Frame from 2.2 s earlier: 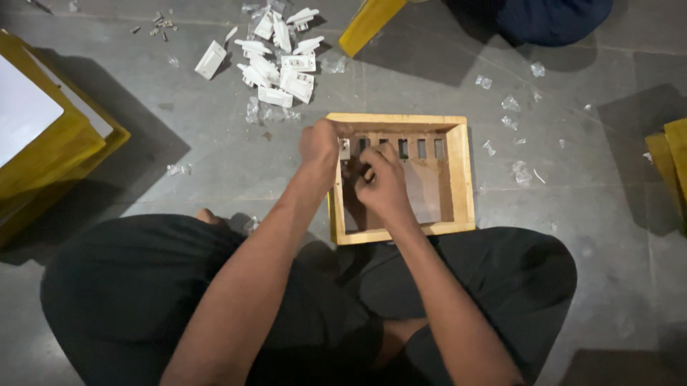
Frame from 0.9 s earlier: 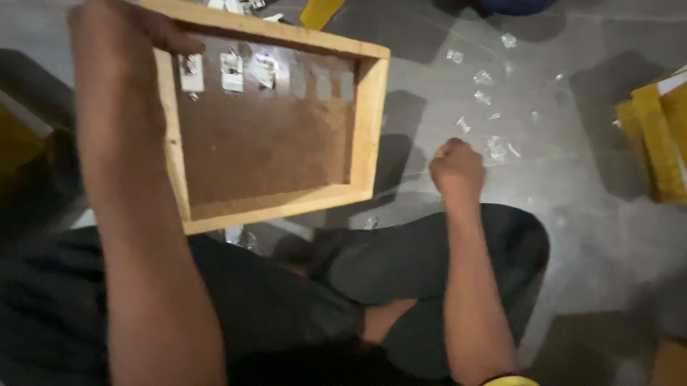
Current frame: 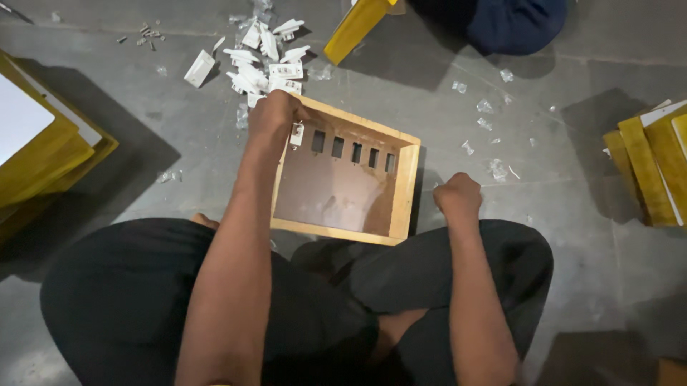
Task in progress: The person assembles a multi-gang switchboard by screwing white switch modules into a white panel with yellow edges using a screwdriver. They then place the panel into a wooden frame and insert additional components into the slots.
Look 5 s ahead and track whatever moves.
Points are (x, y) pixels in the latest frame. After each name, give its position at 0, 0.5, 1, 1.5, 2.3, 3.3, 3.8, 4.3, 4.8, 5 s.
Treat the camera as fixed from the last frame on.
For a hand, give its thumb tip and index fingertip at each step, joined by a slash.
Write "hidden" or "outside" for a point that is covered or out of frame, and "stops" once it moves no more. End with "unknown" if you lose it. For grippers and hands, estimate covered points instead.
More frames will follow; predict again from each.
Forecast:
wooden switchboard box with white panel: (343, 172) (348, 178) (374, 169) (391, 166) (389, 170) (395, 170) stops
left hand: (296, 107)/(305, 118) (309, 114)/(313, 124) (325, 112)/(326, 118) (341, 79)/(346, 102) (338, 90)/(344, 116) (337, 91)/(338, 116) (335, 91)/(340, 113) (339, 90)/(345, 114) stops
right hand: (444, 194)/(452, 191) (417, 159)/(432, 137) (357, 133)/(368, 120) (358, 124)/(383, 114) (353, 125)/(381, 111) (352, 130)/(376, 110) (361, 143)/(380, 118) (358, 152)/(376, 116) stops

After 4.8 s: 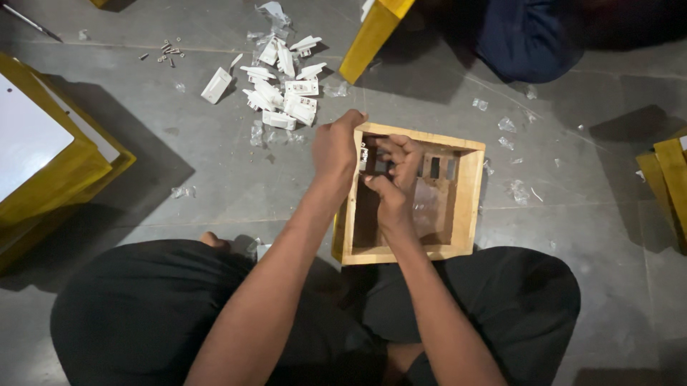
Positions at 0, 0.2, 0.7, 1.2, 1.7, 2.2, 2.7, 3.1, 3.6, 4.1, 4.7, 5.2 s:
wooden switchboard box with white panel: (412, 195) (412, 196) (411, 198) (411, 197) (415, 196) (413, 193) (414, 193) (451, 195) (446, 206) (397, 181) (385, 183) (385, 183)
left hand: (357, 114)/(360, 138) (357, 114)/(358, 137) (354, 116)/(356, 138) (351, 117)/(353, 136) (353, 115)/(351, 132) (350, 112)/(354, 132) (350, 109)/(352, 131) (433, 134)/(403, 139) (388, 242)/(416, 205) (326, 204)/(317, 191) (314, 106)/(320, 96) (370, 191)/(391, 180)
right hand: (372, 180)/(392, 140) (372, 180)/(393, 140) (369, 180)/(390, 139) (370, 171)/(390, 137) (371, 168)/(391, 132) (366, 171)/(386, 133) (367, 168)/(388, 135) (488, 148)/(495, 145) (526, 173)/(504, 165) (460, 190)/(456, 196) (422, 165)/(419, 162) (394, 218)/(388, 212)

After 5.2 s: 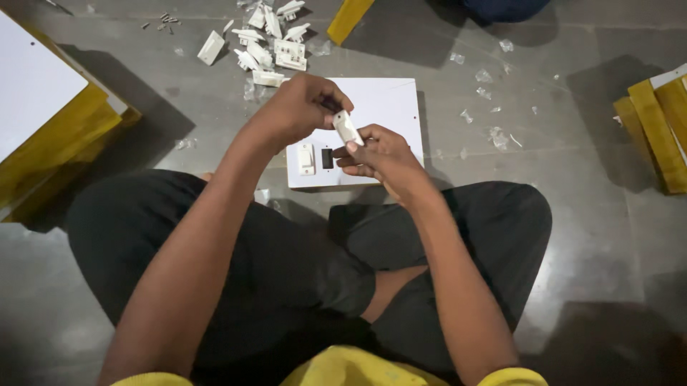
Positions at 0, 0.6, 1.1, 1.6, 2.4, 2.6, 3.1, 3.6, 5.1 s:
white switch module: (347, 129) (344, 121) (323, 154) (321, 157) (326, 149) (328, 153) (322, 151) stops
left hand: (328, 121)/(347, 111) (332, 123)/(347, 102) (324, 154)/(318, 157) (314, 145)/(310, 159) (319, 112)/(305, 115) (317, 108)/(301, 109) (263, 53)/(269, 49) (269, 17)/(268, 10) (163, 20)/(160, 22)
right hand: (350, 145)/(348, 144) (345, 142)/(335, 132) (336, 140)/(331, 135) (322, 154)/(330, 142) (332, 150)/(326, 135) (333, 161)/(327, 138) (370, 119)/(372, 115) (367, 93)/(369, 93) (354, 101)/(355, 105)

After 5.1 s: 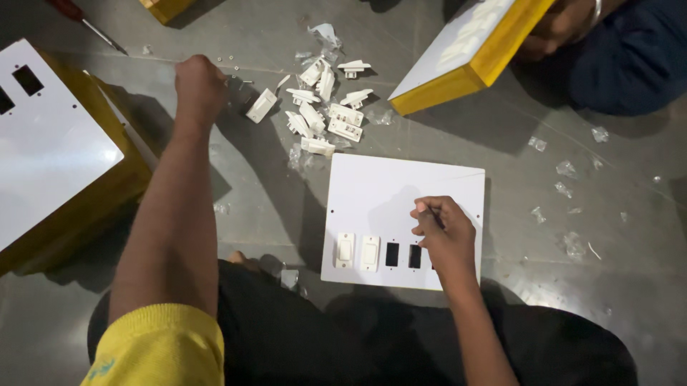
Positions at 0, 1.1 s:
left hand: (218, 73)/(215, 75) (375, 202)/(368, 200)
right hand: (418, 205)/(417, 205) (404, 241)/(411, 238)

